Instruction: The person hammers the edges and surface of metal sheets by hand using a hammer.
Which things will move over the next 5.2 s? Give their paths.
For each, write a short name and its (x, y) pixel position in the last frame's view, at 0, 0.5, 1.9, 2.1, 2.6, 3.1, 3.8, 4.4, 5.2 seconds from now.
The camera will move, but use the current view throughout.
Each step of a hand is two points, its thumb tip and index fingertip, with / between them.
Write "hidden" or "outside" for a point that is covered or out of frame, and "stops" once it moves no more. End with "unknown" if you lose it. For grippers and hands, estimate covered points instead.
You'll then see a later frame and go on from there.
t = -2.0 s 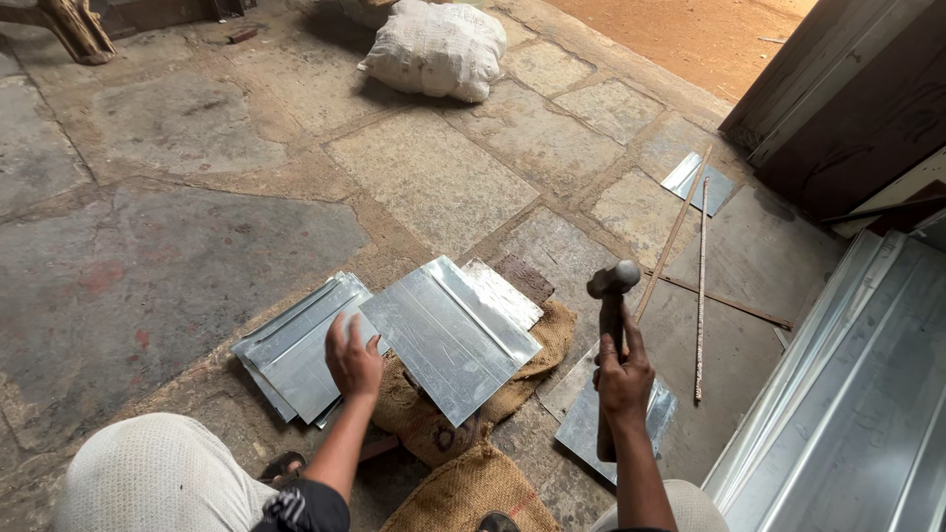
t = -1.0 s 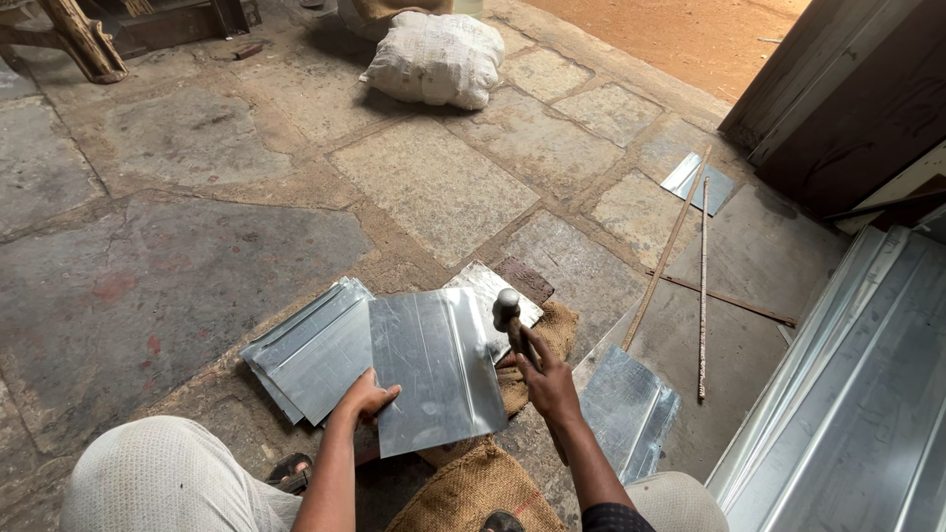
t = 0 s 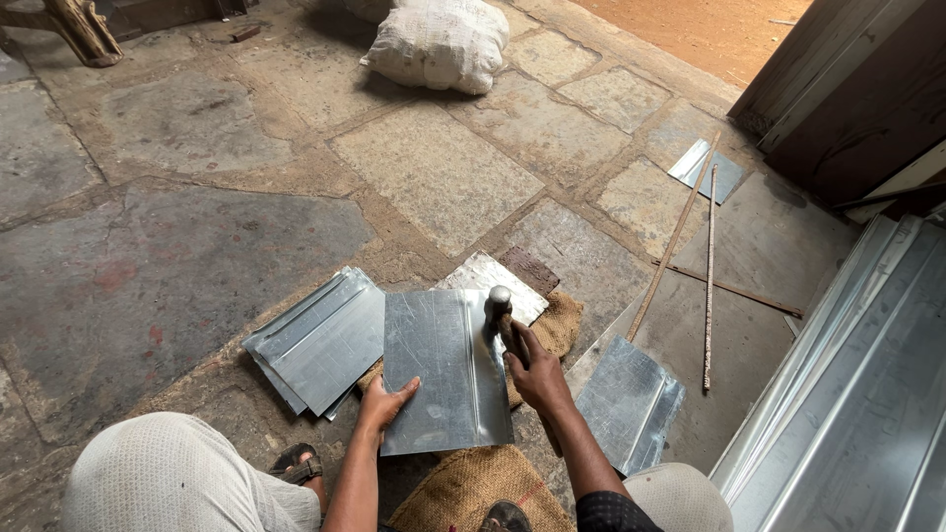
hammer with wooden handle: (514, 340) (515, 339) (527, 316) (520, 320) (516, 319) (519, 318) (533, 313) (523, 324) (524, 312)
ribbed galvanized metal sheet: (445, 371) (445, 367) (442, 362) (441, 361) (441, 362) (441, 361) (446, 340) (446, 329) (445, 317)
left hand: (420, 383)/(393, 378) (418, 380)/(393, 371) (418, 376)/(388, 379) (417, 375)/(379, 374) (416, 378)/(380, 377) (416, 378)/(389, 382) (422, 352)/(387, 353) (422, 342)/(388, 346) (422, 329)/(394, 338)
right hand: (508, 358)/(515, 324) (509, 357)/(513, 313) (520, 326)/(528, 294) (511, 327)/(516, 302) (507, 329)/(512, 302) (512, 329)/(514, 300) (527, 325)/(535, 298) (518, 337)/(517, 316) (519, 329)/(521, 303)

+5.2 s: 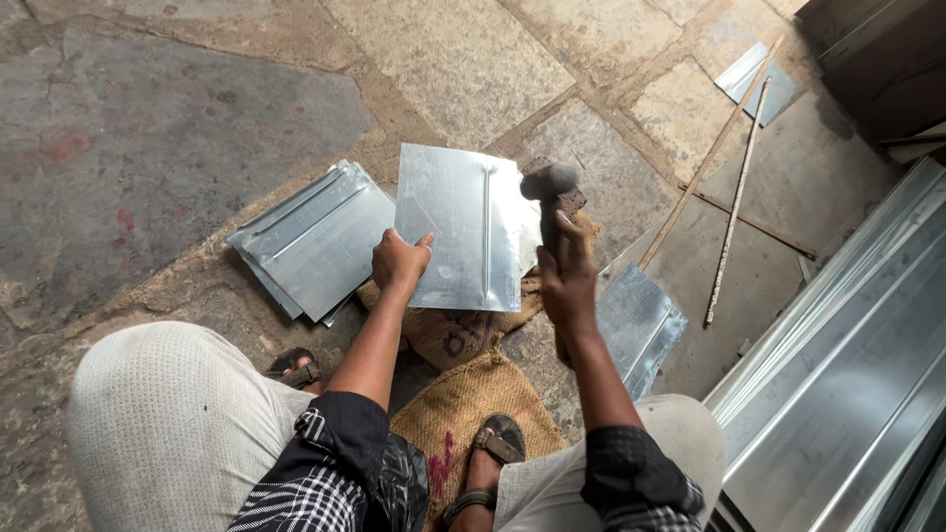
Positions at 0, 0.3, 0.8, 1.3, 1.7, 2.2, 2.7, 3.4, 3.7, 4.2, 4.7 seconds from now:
hammer with wooden handle: (553, 236) (544, 235) (576, 234) (562, 237) (554, 245) (557, 235) (543, 257) (556, 262) (549, 272) (551, 255) (546, 257)
ribbed galvanized metal sheet: (458, 229) (460, 228) (454, 210) (450, 200) (448, 197) (443, 187) (439, 184) (440, 185) (440, 186) (449, 198) (448, 200)
left hand: (431, 239)/(398, 245) (431, 239)/(394, 241) (429, 220)/(396, 225) (426, 210)/(394, 218) (423, 208)/(391, 216) (420, 200)/(390, 211) (415, 197)/(387, 206) (417, 197)/(388, 208) (418, 196)/(384, 204) (425, 211)/(392, 216) (426, 213)/(391, 217)
right hand: (544, 254)/(551, 226) (537, 256)/(544, 227) (566, 252)/(579, 223) (551, 252)/(565, 226) (545, 257)/(553, 227) (545, 260)/(554, 232) (530, 274)/(537, 242) (547, 286)/(557, 253) (539, 292)/(549, 258) (546, 274)/(555, 243) (537, 276)/(536, 251)

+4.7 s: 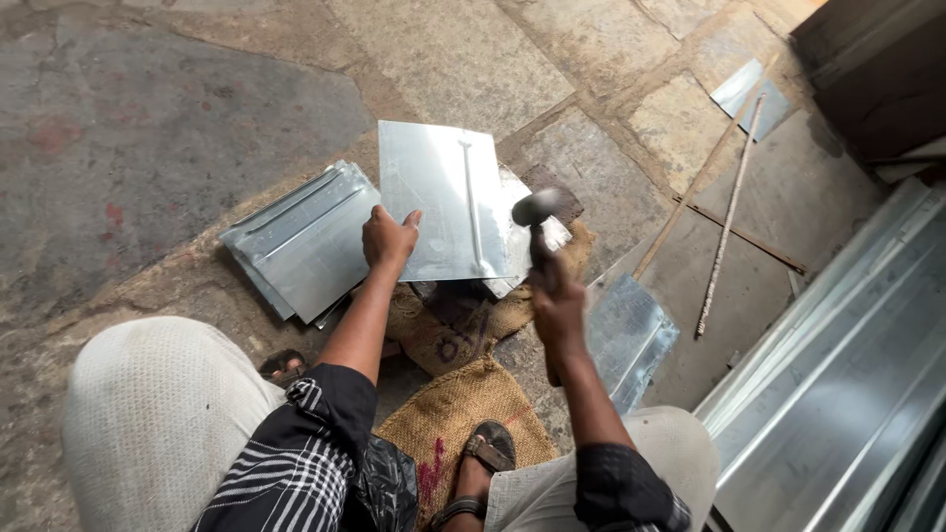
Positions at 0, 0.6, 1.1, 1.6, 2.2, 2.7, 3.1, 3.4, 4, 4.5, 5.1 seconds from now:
hammer with wooden handle: (541, 259) (539, 257) (540, 252) (531, 249) (535, 261) (536, 251) (543, 248) (517, 246) (545, 219) (552, 221) (529, 247)
ribbed galvanized metal sheet: (442, 201) (442, 216) (436, 236) (439, 249) (447, 255) (446, 255) (450, 262) (447, 286) stops
left hand: (420, 214)/(385, 218) (416, 225)/(380, 229) (412, 241)/(378, 244) (417, 255)/(378, 254) (416, 260)/(377, 257) (415, 263)/(379, 266) (418, 269)/(376, 264) (412, 287)/(379, 288) (414, 299)/(370, 294) stops
right hand: (532, 278)/(532, 253) (527, 262)/(531, 229) (535, 270)/(539, 244) (523, 257)/(526, 232) (528, 267)/(531, 244) (532, 265)/(540, 244) (537, 256)/(546, 239) (511, 247)/(518, 231) (542, 230)/(547, 215) (545, 230)/(556, 212) (520, 252)/(526, 234)

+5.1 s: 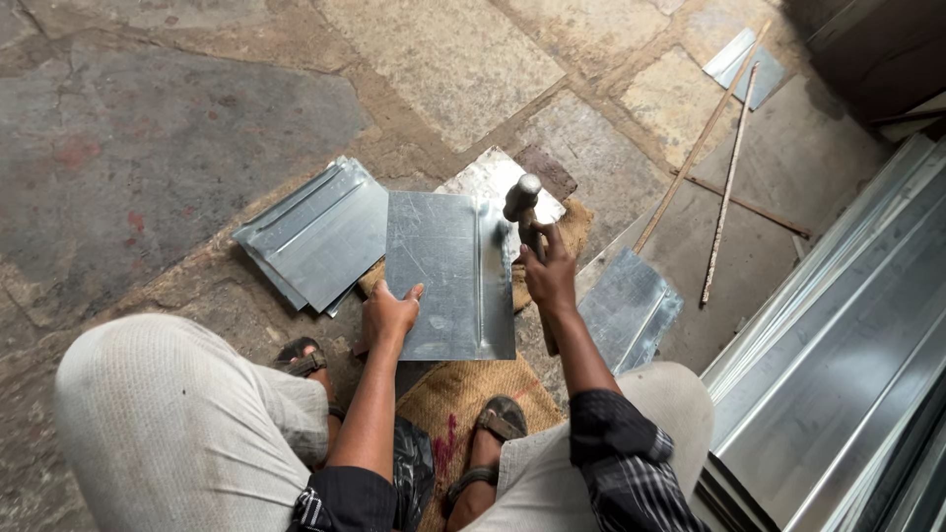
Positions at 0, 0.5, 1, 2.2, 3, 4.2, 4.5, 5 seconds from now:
hammer with wooden handle: (532, 239) (544, 241) (564, 240) (753, 279) (604, 219) (510, 258) (519, 260) (555, 254)
ribbed galvanized metal sheet: (449, 276) (451, 272) (448, 270) (629, 319) stops
ribbed galvanized metal sheet: (318, 235) (318, 235) (318, 235) (318, 235) (318, 235) (329, 247) (333, 248) (335, 157)
left hand: (422, 289)/(386, 289) (423, 285)/(393, 288) (421, 281)/(384, 280) (542, 368)/(535, 361) (350, 279)/(343, 292) (323, 306)/(271, 332) (318, 307)/(290, 316) (234, 121)/(211, 122)
right hand: (524, 244)/(529, 227) (538, 248)/(541, 235) (556, 254)/(564, 230) (748, 283)/(779, 271) (596, 232)/(617, 206) (513, 265)/(521, 252) (513, 265)/(529, 255) (533, 260)/(545, 263)

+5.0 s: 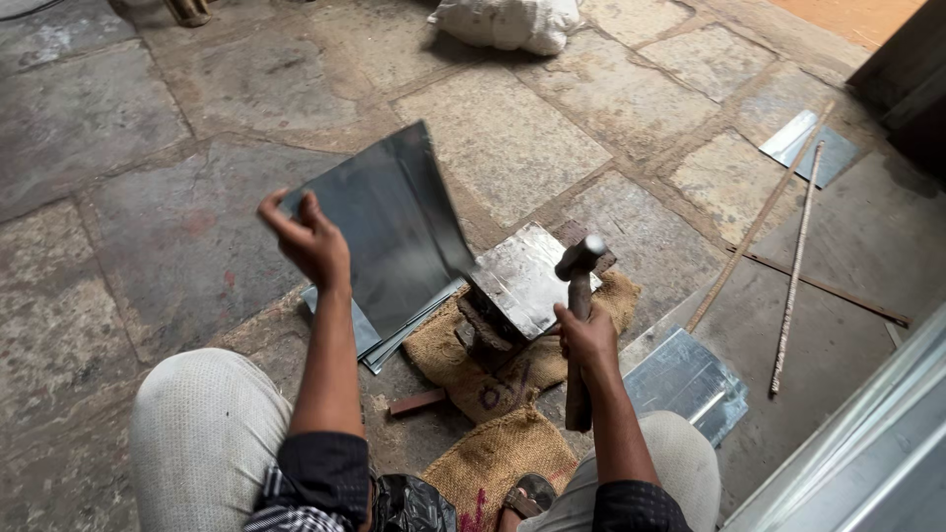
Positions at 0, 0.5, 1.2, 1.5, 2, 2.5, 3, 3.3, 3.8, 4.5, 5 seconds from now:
hammer with wooden handle: (579, 306) (597, 301) (598, 298) (592, 303) (576, 291) (714, 163) (626, 202) (668, 223) (570, 288) (607, 259) (825, 170)
ribbed galvanized metal sheet: (381, 225) (486, 308) (485, 315) (484, 313) (482, 323) (471, 310) (474, 304) (474, 299) (471, 293) (478, 275) (486, 263)
left hand: (308, 200)/(292, 202) (448, 238)/(436, 248) (448, 304)/(435, 293) (461, 308)/(438, 289) (464, 311)/(434, 302) (458, 299)/(428, 298) (459, 294)/(428, 294) (460, 288)/(429, 287) (461, 280)/(428, 276) (468, 262)/(437, 256) (472, 251)/(442, 247)
right hand: (557, 311)/(571, 315) (572, 305)/(588, 307) (581, 314)/(586, 305) (569, 307)/(583, 311) (557, 292)/(565, 298) (639, 196)/(634, 189) (591, 247)/(596, 245) (597, 298)/(583, 303) (556, 318)/(566, 314) (558, 311)/(557, 317) (720, 224)/(699, 228)

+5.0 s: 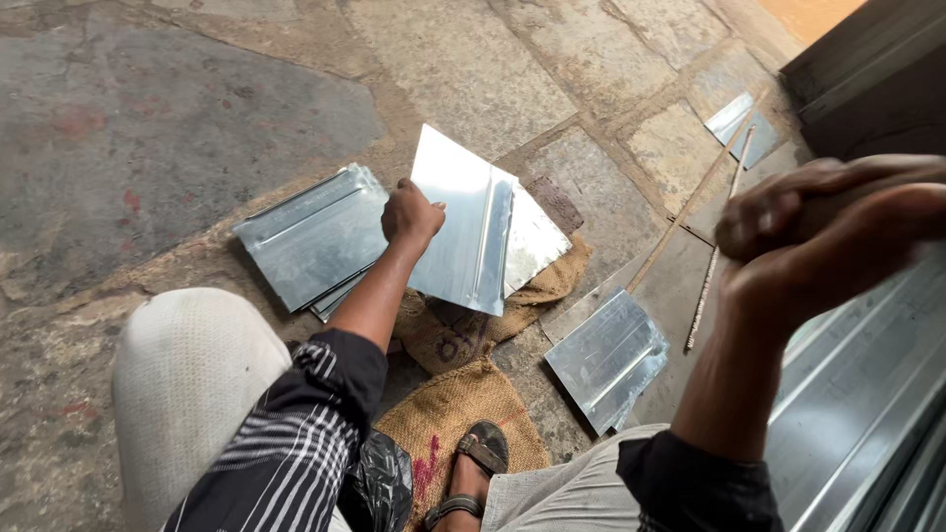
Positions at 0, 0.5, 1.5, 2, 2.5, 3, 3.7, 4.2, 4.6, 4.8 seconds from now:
hammer with wooden handle: (879, 199) (629, 217) (908, 225) (687, 209) (529, 270) (858, 268) (842, 263) (624, 238) (620, 230) (560, 249)
ribbed galvanized metal sheet: (460, 222) (463, 213) (456, 192) (457, 187) (451, 180) (454, 184) (452, 183) stops
left hand: (444, 205)/(408, 194) (446, 196)/(412, 185) (440, 177)/(405, 167) (439, 172)/(404, 163) (435, 168)/(401, 161) (434, 172)/(400, 167) (431, 172)/(397, 167) stops
right hand: (752, 231)/(728, 231) (593, 287)/(594, 274) (731, 224)/(715, 223) (641, 285)/(629, 291) (518, 314)/(522, 321) (696, 271)/(670, 270) (708, 284)/(668, 280) (590, 316)/(585, 325) (565, 289)/(555, 299) (553, 308)/(544, 312)

